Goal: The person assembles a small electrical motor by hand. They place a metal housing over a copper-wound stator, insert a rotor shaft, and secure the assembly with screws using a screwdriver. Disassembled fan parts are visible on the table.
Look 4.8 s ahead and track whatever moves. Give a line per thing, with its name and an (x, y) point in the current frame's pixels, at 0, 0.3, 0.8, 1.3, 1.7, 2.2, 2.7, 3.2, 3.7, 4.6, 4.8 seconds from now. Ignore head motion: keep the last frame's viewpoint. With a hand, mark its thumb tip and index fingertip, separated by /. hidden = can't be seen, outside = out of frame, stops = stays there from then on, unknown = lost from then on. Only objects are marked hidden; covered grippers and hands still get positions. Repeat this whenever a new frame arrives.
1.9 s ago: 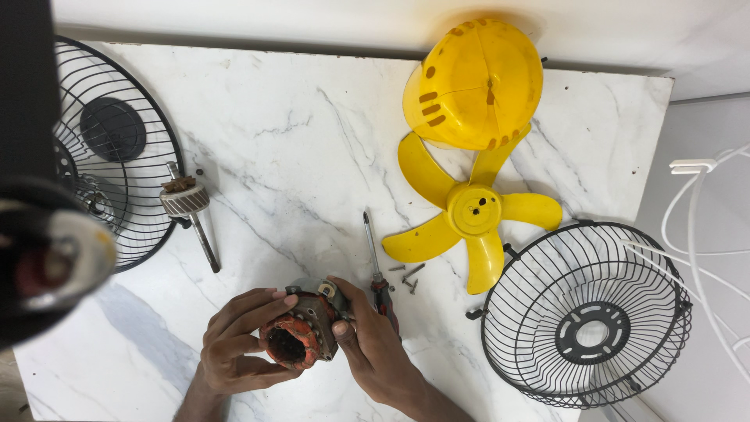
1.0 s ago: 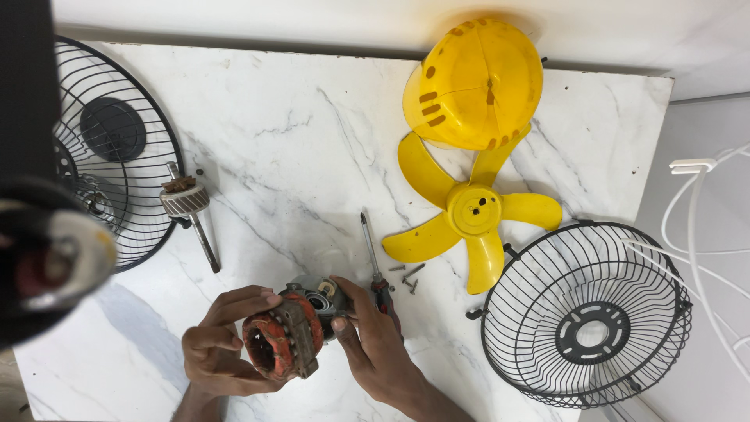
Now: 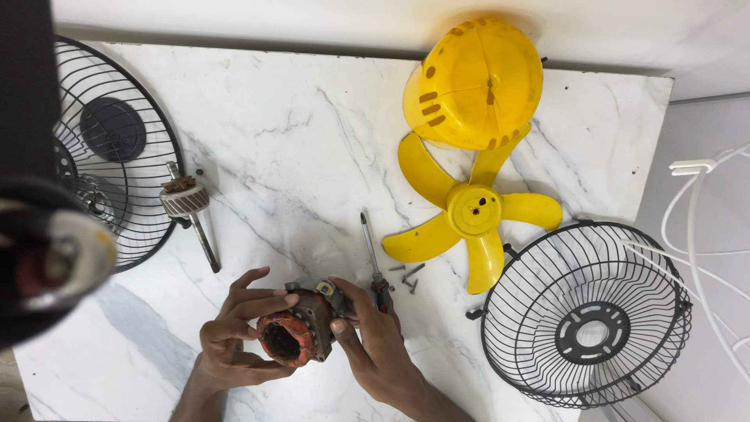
copper-wound stator: (294, 331) (299, 329) (306, 328) (296, 344) (297, 360) (303, 350) (299, 334) (301, 335) (282, 328) (289, 336) (288, 335)
metal motor housing: (326, 301) (327, 299) (329, 297) (323, 303) (314, 310) (318, 306) (317, 297) (319, 298) (314, 299) stops
left hand: (304, 364)/(253, 326) (304, 365)/(281, 330) (313, 364)/(287, 320) (297, 387)/(269, 360) (290, 402)/(274, 371) (296, 388)/(275, 365) (296, 375)/(297, 344) (299, 376)/(296, 349) (292, 358)/(254, 321) (292, 373)/(262, 330) (290, 370)/(260, 324)
right hand: (333, 320)/(333, 281) (331, 321)/(332, 282) (339, 314)/(334, 280) (339, 315)/(331, 284) (331, 320)/(322, 292) (340, 310)/(323, 287) (341, 309)/(328, 279) (338, 312)/(327, 283) (326, 345)/(323, 279) (299, 359)/(323, 298) (296, 354)/(323, 297)

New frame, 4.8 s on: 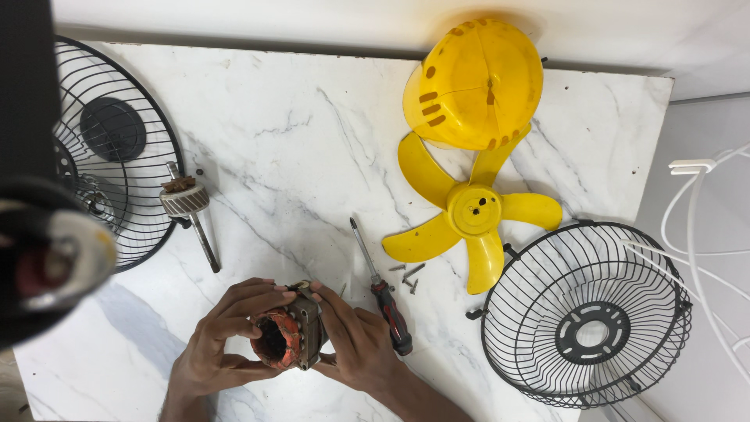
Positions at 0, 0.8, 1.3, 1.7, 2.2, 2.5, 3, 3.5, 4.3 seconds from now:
copper-wound stator: (287, 335) (311, 279) (323, 252) stops
metal motor housing: (307, 298) (315, 246) (328, 222) stops
rotor with steel shaft: (185, 200) (185, 200) (185, 200) (185, 201) (201, 213) (237, 272) (304, 318) (297, 316) (292, 311)
small brown finned spacer: (179, 184) (179, 184) (179, 184) (180, 184) (199, 194) (239, 264) hidden hidden hidden
left hand: (289, 370)/(259, 324) (323, 313)/(278, 265) (220, 249)/(190, 248) (210, 241)/(199, 252) (210, 262)/(220, 260) (236, 289)/(245, 282) (262, 306)/(269, 296) (260, 321)/(261, 297) (295, 325)/(292, 288)
right hand: (295, 354)/(322, 297) (313, 308)/(352, 261) (328, 275)/(369, 250) (339, 316)/(356, 306) (342, 317)/(349, 306) (325, 329)/(335, 313) (321, 337)/(319, 316) (325, 334)/(313, 316) (320, 338)/(317, 318)

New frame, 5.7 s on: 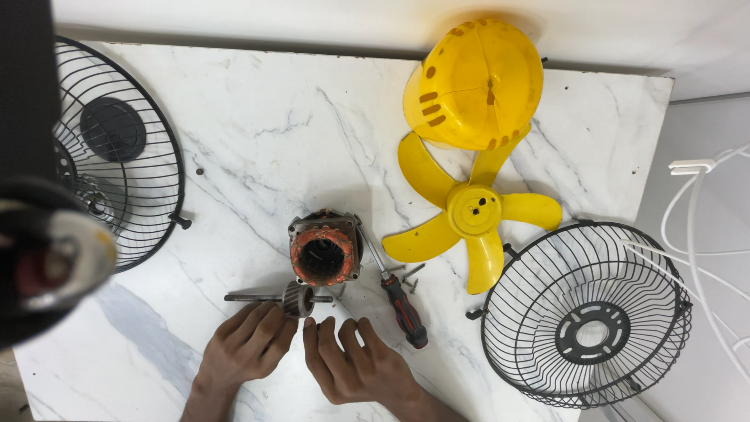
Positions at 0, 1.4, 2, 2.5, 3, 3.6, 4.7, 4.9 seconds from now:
small brown finned spacer: hidden hidden (309, 319) (321, 313) (334, 314) (343, 304) hidden hidden
long dark screw: hidden (283, 316) (296, 315) (306, 314) hidden hidden hidden hidden
left hand: (290, 322)/(289, 315) (275, 327)/(268, 322) (277, 333)/(281, 316) (287, 331)/(294, 318) (311, 324)/(304, 313) (299, 300)/(291, 273) (289, 298)/(292, 283) (290, 301)/(294, 290)
right hand: (317, 340)/(317, 318) (332, 341)/(321, 313) (324, 345)/(316, 316) (337, 336)/(330, 312) (346, 329)/(341, 309) (353, 319)/(339, 304) (343, 333)/(333, 318) (345, 337)/(331, 319)

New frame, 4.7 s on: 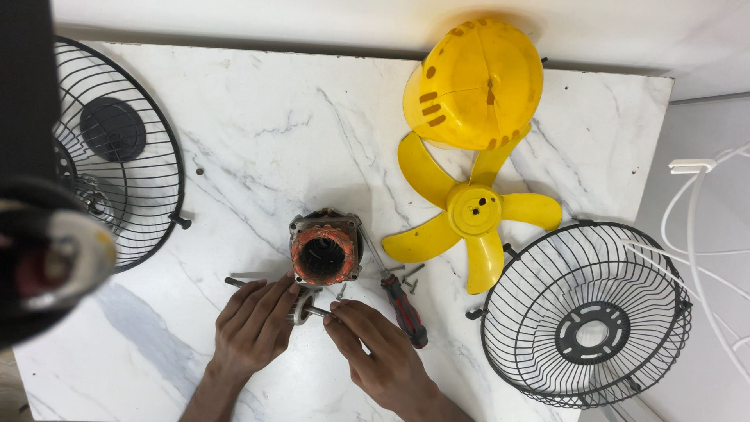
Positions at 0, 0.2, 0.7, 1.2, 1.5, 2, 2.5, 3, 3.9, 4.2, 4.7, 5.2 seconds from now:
rotor with steel shaft: (299, 305) (299, 308) (297, 313) (299, 324) (302, 325) (306, 325) (305, 326) (302, 327) (300, 335) (296, 339) (292, 341) (285, 325)
small brown finned spacer: hidden hidden hidden hidden hidden hidden (316, 329) (315, 332) (310, 339) (306, 342) (301, 334) (298, 326)
left hand: (289, 299)/(292, 283) (290, 302)/(294, 291) (289, 310)/(283, 306) (299, 326)/(289, 311) (302, 326)/(295, 313) (302, 323)/(297, 314) (298, 322)/(296, 313) (299, 324)/(294, 316) (299, 330)/(289, 329) (291, 333)/(286, 326) (286, 335)/(279, 327) (283, 328)/(277, 329)
right hand: (343, 334)/(333, 319) (345, 338)/(331, 320) (345, 336)/(333, 316) (339, 356)/(329, 334) (330, 349)/(319, 326) (329, 340)/(325, 316) (332, 343)/(329, 313) (330, 353)/(322, 329) (329, 338)/(318, 330) (326, 341)/(307, 335) (331, 352)/(303, 334) (326, 350)/(320, 338)

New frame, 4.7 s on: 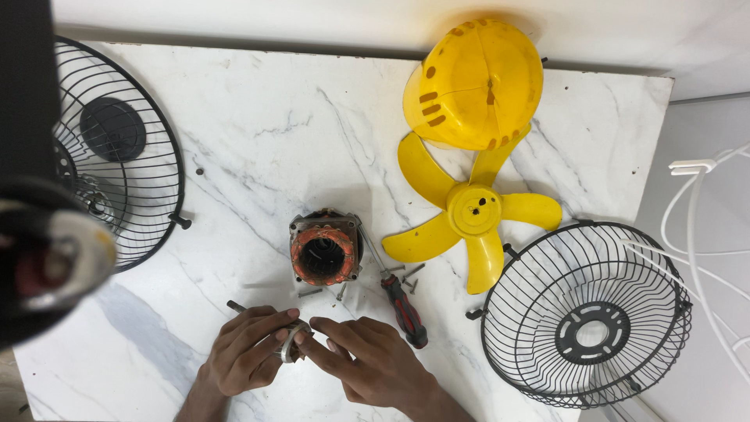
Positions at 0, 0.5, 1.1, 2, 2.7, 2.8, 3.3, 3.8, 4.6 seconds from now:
copper-wound stator: (323, 252) (323, 252) (323, 252) (323, 252) (325, 258) (322, 260) (323, 270) stops
metal motor housing: (328, 219) (328, 219) (328, 219) (328, 219) (329, 223) (329, 225) (331, 237) stops
rotor with steel shaft: (292, 340) (285, 325) (303, 329) (374, 318) (359, 320) (355, 326) (332, 304) (323, 293) (324, 289)
left hand: (286, 334)/(280, 326) (283, 327)/(278, 328) (311, 346)/(306, 344) (308, 289)/(259, 249) (323, 288)/(289, 220) (321, 293)/(293, 227) (332, 311)/(293, 240) (335, 314)/(299, 249) (332, 308)/(301, 251)
right hand: (332, 351)/(303, 333) (326, 349)/(320, 337) (309, 354)/(320, 334) (364, 335)/(375, 300) (354, 338)/(365, 304) (351, 340)/(370, 303) (322, 322)/(335, 302) (327, 306)/(317, 290) (325, 302)/(320, 291)

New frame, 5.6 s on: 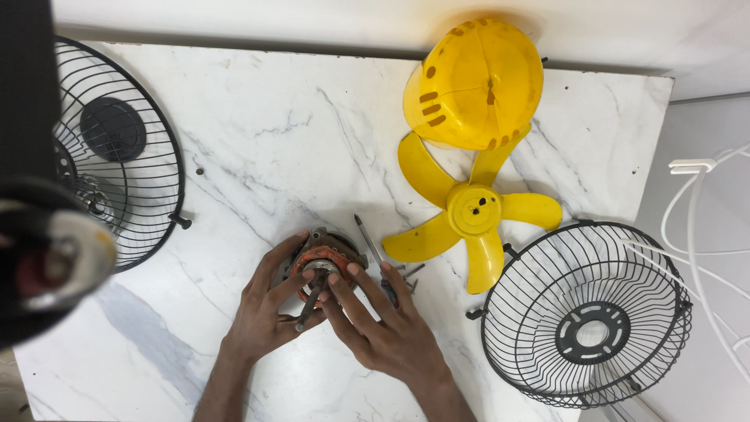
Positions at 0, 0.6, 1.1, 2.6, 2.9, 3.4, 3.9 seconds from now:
copper-wound stator: (321, 273) (329, 287) (330, 296) (331, 300) (332, 302) (330, 298) (327, 296)
metal motor housing: (330, 241) (335, 258) (336, 266) (336, 270) (337, 271) (336, 270) (332, 268)
rotor with steel shaft: (320, 279) (327, 287) (327, 295) (324, 300) (327, 299) (322, 301) (314, 304)
left hand: (334, 311)/(313, 267) (335, 335)/(318, 276) (313, 305)/(307, 298) (318, 312)/(312, 310) (316, 312)/(311, 308) (320, 314)/(318, 307) (306, 330)/(304, 307)
right hand: (338, 321)/(330, 295) (327, 316)/(327, 296) (330, 333)/(329, 307) (333, 336)/(335, 316) (333, 336)/(335, 313) (320, 338)/(332, 320) (323, 335)/(324, 311)

